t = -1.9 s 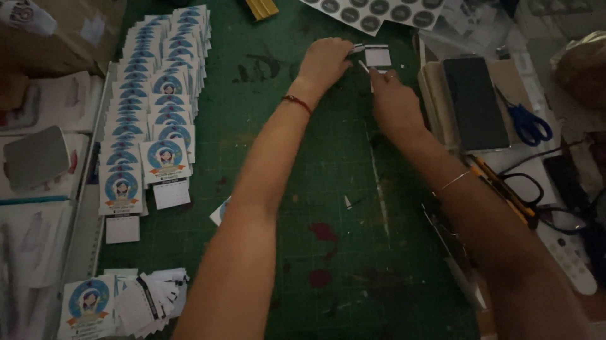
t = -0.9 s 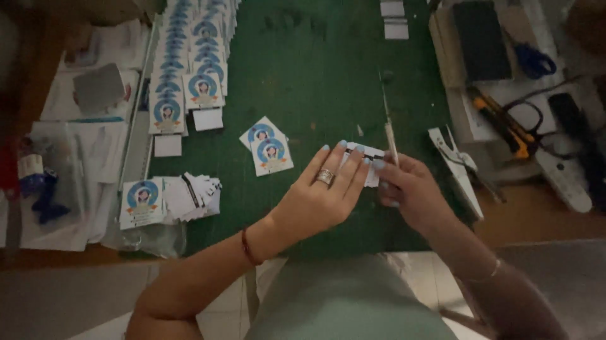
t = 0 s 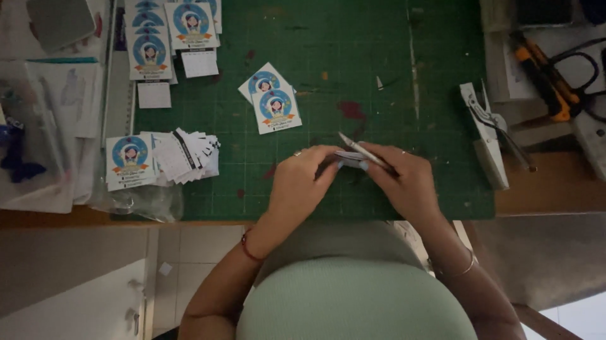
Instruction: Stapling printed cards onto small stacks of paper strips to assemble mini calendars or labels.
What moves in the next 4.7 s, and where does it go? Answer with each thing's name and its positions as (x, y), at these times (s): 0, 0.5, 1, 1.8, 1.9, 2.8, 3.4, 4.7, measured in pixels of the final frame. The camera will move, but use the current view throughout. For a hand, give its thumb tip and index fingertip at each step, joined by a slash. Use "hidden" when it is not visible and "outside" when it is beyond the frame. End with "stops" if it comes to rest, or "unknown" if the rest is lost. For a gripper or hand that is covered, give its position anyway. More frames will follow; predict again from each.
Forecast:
silver craft knife: (370, 156) (384, 153) (378, 154) (375, 154) (374, 153) (421, 137) stops
small stack of calendar pages: (350, 159) (355, 160) (353, 159) (354, 152) (354, 152) (351, 153) (355, 161) (363, 160)
printed card with blue logo: (276, 110) (276, 110) (276, 110) (276, 110) (276, 110) (276, 110) (276, 110) (308, 132)
left hand: (339, 164)/(341, 151) (340, 164)/(342, 156) (339, 165)/(342, 157) (342, 160)/(340, 155) (341, 161)/(341, 156) (338, 160)/(338, 157) (341, 165)/(343, 162) (301, 146)/(297, 111)
right hand: (368, 164)/(362, 147) (378, 161)/(367, 151) (378, 163)/(364, 153) (385, 184)/(376, 154) (386, 181)/(378, 155) (430, 150)/(432, 132) (373, 166)/(370, 162) (385, 164)/(378, 160)

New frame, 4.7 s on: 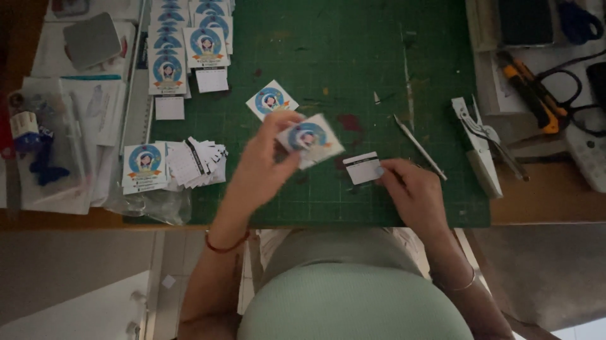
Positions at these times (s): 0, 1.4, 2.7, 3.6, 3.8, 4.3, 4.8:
small stack of calendar pages: (363, 168) (358, 180) (358, 180) (364, 184) (370, 182) (366, 182) (362, 174)
printed card with blue logo: (311, 141) (334, 145) (338, 145) (347, 146) (355, 145) (351, 147) (343, 139)
left hand: (304, 154)/(301, 121) (336, 164)/(320, 140) (334, 165)/(342, 150) (341, 167)/(349, 154) (341, 162)/(314, 138) (349, 161)/(351, 174) (344, 159)/(342, 172)
right hand: (383, 172)/(376, 169) (379, 178)/(367, 174) (379, 178)/(368, 180) (367, 161)/(365, 164) (377, 158)/(372, 163) (376, 160)/(368, 161) (374, 172)/(364, 175)

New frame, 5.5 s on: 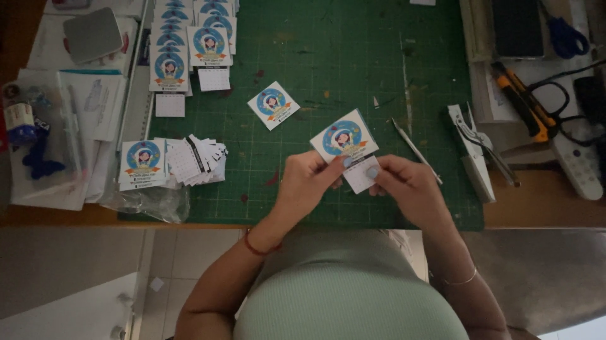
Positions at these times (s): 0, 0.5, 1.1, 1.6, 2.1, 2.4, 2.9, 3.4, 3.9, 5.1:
small stack of calendar pages: (363, 175) (360, 170) (360, 170) (365, 172) (363, 170) (359, 168) (361, 173) (362, 173) (365, 174) (358, 158)
printed card with blue logo: (344, 140) (338, 131) (339, 131) (368, 165) (368, 164) (356, 140) (350, 137) (350, 137) (357, 140) (343, 120)
left hand: (344, 159)/(341, 174) (340, 152)/(339, 163) (340, 154)/(341, 164) (347, 166)/(353, 161) (350, 166)/(354, 163) (347, 153)/(336, 168) (345, 157)/(343, 169) (346, 157)/(344, 168) (350, 157)/(348, 169) (335, 145)/(336, 153)
right hand: (377, 175)/(365, 171) (374, 182)/(375, 151) (373, 182)/(375, 160) (369, 172)/(366, 166) (368, 171)/(366, 168) (374, 170)/(365, 167) (376, 172)/(367, 172) (376, 171)/(367, 171) (376, 158)/(371, 159) (456, 156)/(487, 142)

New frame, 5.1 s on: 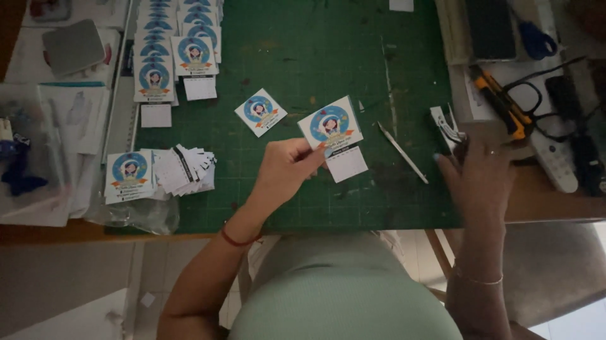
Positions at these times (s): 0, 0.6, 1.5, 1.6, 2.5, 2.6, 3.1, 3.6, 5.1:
metal plier stapler: (454, 144) (396, 190) (365, 172) (364, 169) (370, 163) (372, 163) (381, 164) (361, 136) (390, 172)
small stack of calendar pages: (347, 163) (341, 138) (351, 148) (352, 148) (355, 153) (356, 152) (365, 152) (350, 127) (212, 100)
printed card with blue logo: (330, 127) (313, 100) (323, 111) (323, 113) (334, 113) (336, 112) (353, 105) (342, 80) (204, 61)
left hand: (324, 151)/(325, 159) (312, 129)/(314, 146) (324, 136)/(323, 156) (325, 138)/(323, 159) (328, 139)/(328, 159) (331, 138)/(333, 158) (355, 159)/(350, 147) (388, 162)/(372, 145) (185, 46)/(194, 29)
right hand: (440, 157)/(469, 143) (388, 224)/(389, 194) (363, 203)/(362, 170) (361, 202)/(359, 169) (363, 194)/(365, 182) (363, 192)/(365, 186) (368, 190)/(372, 194) (358, 164)/(356, 157) (380, 195)/(394, 163)

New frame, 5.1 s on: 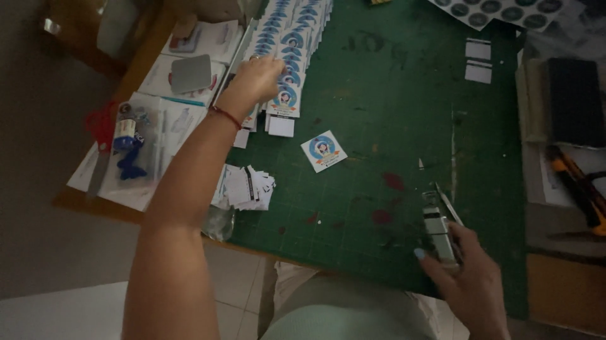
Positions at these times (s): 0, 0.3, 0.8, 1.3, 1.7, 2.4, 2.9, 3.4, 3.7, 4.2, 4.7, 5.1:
silver craft knife: (451, 210) (451, 210) (451, 210) (453, 209) (526, 105) (507, 93) (505, 76) (561, 98) (520, 180) (438, 220) (410, 227) (405, 226)
metal plier stapler: (439, 234) (486, 229) (508, 204) (517, 213) stops
small stack of calendar pages: (478, 72) (478, 72) (478, 72) (478, 72) (478, 72) (486, 73) (493, 63) (498, 72) (456, 182) (406, 211) (387, 220) (386, 218)
left hand: (274, 84)/(284, 72) (278, 88)/(292, 83) (318, 96)/(327, 85) (410, 96)/(413, 86) (471, 72)/(484, 68) (470, 70)/(485, 65) (484, 63)/(473, 75) (476, 72)/(475, 76) (444, 189)/(455, 176) (384, 214)/(396, 194) (370, 220)/(375, 216) (369, 221)/(373, 218)
right hand: (425, 255)/(445, 226) (461, 251)/(493, 228) (493, 213)/(527, 209) (455, 229)/(468, 226) (525, 141)/(522, 125) (500, 119)/(502, 104) (502, 108)/(503, 89) (551, 126)/(542, 108) (482, 192)/(460, 212) (421, 224)/(419, 223) (406, 229)/(399, 217) (406, 228)/(402, 220)

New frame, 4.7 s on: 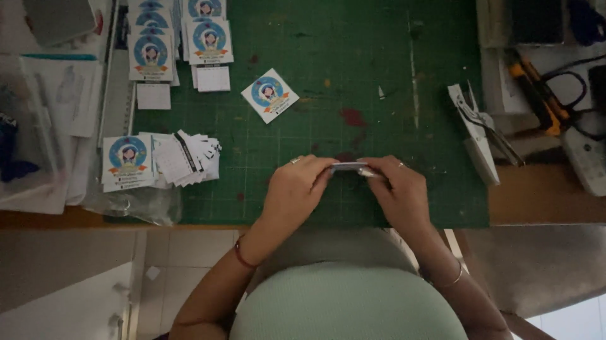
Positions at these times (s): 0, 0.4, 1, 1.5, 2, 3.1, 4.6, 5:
silver craft knife: (373, 174) (369, 172) (381, 167) (382, 169) (382, 173) (382, 177) (421, 151) (421, 151)
small stack of calendar pages: (348, 167) (347, 165) (356, 166) (355, 167) (353, 170) (354, 181) (360, 174) (360, 175)
printed card with blue logo: (270, 94) (270, 94) (271, 92) (287, 106) (322, 129) (348, 146) (347, 133) (349, 135)
left hand: (330, 171)/(336, 166) (330, 172)/(333, 168) (266, 111)/(251, 77) (272, 114)/(283, 98) (315, 151)/(301, 104) (347, 158)/(339, 141) (347, 148)/(336, 128) (348, 150)/(338, 134)
right hand: (369, 173)/(361, 161) (369, 171)/(363, 163) (377, 170)/(371, 164) (377, 170)/(369, 164) (377, 174)/(367, 167) (373, 178)/(367, 174) (372, 171)/(362, 173) (371, 170)/(362, 173)

